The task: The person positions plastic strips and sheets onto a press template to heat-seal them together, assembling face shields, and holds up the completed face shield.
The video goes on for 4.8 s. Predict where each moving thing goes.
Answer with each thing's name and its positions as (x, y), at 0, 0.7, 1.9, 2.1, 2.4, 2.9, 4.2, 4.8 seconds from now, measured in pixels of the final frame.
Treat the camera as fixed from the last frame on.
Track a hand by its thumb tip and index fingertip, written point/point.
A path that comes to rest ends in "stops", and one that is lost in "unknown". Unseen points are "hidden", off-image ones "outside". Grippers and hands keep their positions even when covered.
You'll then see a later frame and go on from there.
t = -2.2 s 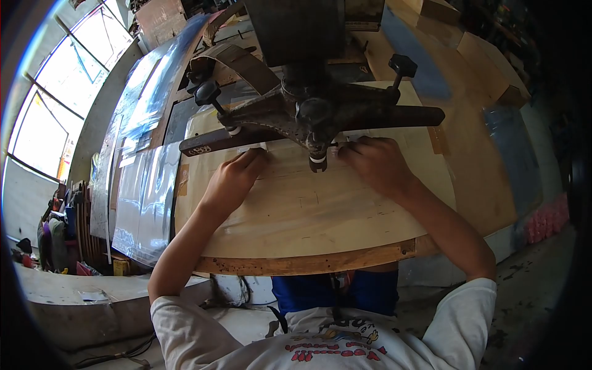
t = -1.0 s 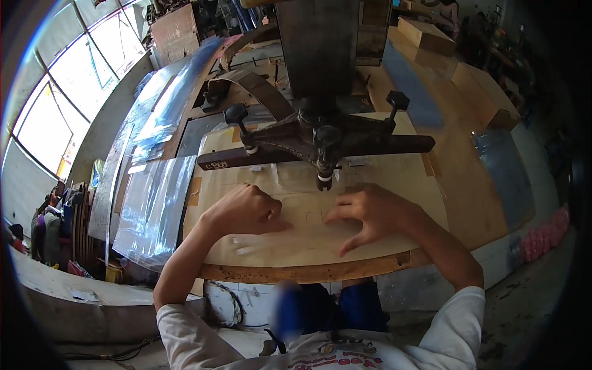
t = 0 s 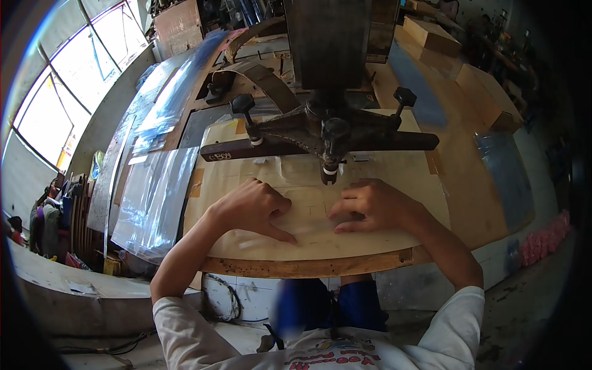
clear plastic face shield sheet: (312, 198) (312, 197) (312, 198) (312, 197) (312, 197) (312, 197) (314, 193) (310, 178)
left hand: (291, 242)/(262, 215) (292, 243)/(262, 217) (291, 243)/(260, 216) (292, 243)/(260, 217) (291, 243)/(259, 217) (291, 243)/(259, 216) (287, 206)/(275, 193) (270, 183)/(281, 163)
right hand: (338, 233)/(335, 217) (340, 232)/(341, 217) (340, 232)/(341, 217) (340, 232)/(341, 217) (340, 232)/(341, 216) (340, 233)/(342, 216) (345, 214)/(348, 207) (356, 173)/(353, 165)

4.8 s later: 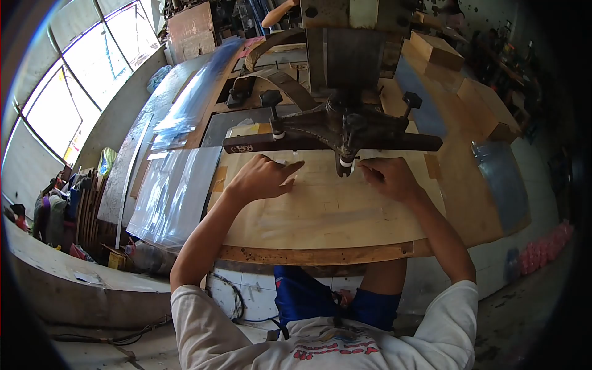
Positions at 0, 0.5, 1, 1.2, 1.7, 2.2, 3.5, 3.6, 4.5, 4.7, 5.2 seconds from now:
clear plastic face shield sheet: (326, 176) (325, 170) (324, 169) (323, 170) (325, 168) (323, 173) (406, 285) (423, 292) (407, 288) stops
left hand: (290, 179)/(301, 162) (290, 164)/(293, 152) (286, 162)/(291, 153) (285, 164)/(291, 153) (285, 167)/(289, 157) (284, 175)/(285, 171) (313, 302)/(335, 285) (287, 316)/(300, 306) (256, 289)/(252, 294) (212, 274)/(203, 271) (199, 264)/(192, 230)
right hand: (365, 172)/(362, 166) (360, 165)/(361, 161) (359, 164)/(361, 161) (358, 162)/(361, 161) (361, 164)/(358, 159) (360, 175)/(359, 171) (473, 275)/(483, 255) (489, 279)/(497, 268) (429, 293)/(430, 291) (400, 304)/(402, 300) (393, 316)/(392, 310)

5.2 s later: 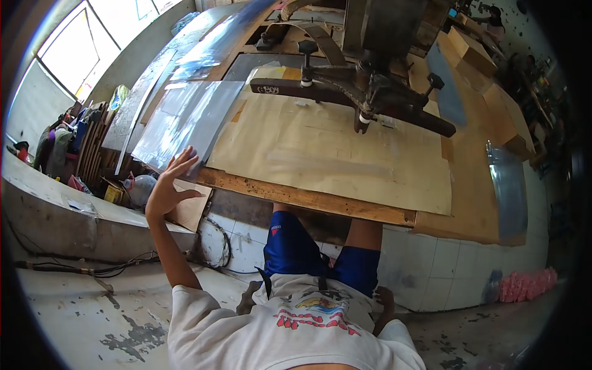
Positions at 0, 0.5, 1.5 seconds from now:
left hand: (198, 193)/(199, 156) (186, 192)/(196, 160) (208, 164)/(216, 155)
right hand: (373, 295)/(374, 289) (374, 294)/(372, 293) (364, 300)/(363, 294)

